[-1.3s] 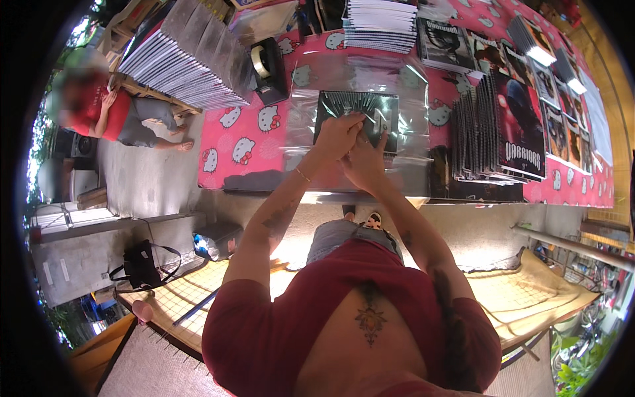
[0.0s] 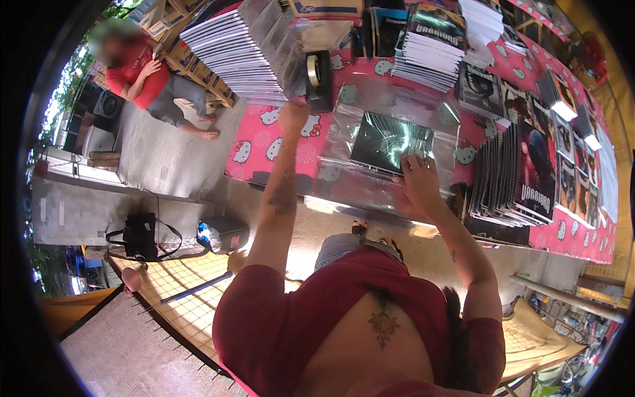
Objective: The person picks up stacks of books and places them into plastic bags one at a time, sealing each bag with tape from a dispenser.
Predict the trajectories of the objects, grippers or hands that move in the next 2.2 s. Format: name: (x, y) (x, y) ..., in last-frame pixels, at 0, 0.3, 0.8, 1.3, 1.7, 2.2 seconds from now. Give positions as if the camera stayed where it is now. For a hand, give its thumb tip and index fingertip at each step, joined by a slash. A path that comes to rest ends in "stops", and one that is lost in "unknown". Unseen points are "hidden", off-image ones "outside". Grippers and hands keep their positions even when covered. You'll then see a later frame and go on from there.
dark book in clear plastic bag: (391, 145) (390, 145) (390, 146) (391, 148) (391, 134) (391, 131)
left hand: (306, 107)/(305, 107) (305, 104)/(307, 106) (366, 129)/(364, 133) (390, 159)/(374, 155) (378, 158)/(382, 147) (309, 98)/(307, 94)
right hand: (396, 180)/(403, 157) (393, 180)/(402, 157) (393, 180)/(401, 159) (394, 168)/(403, 149) (429, 96)/(426, 111) (425, 128)/(428, 105)

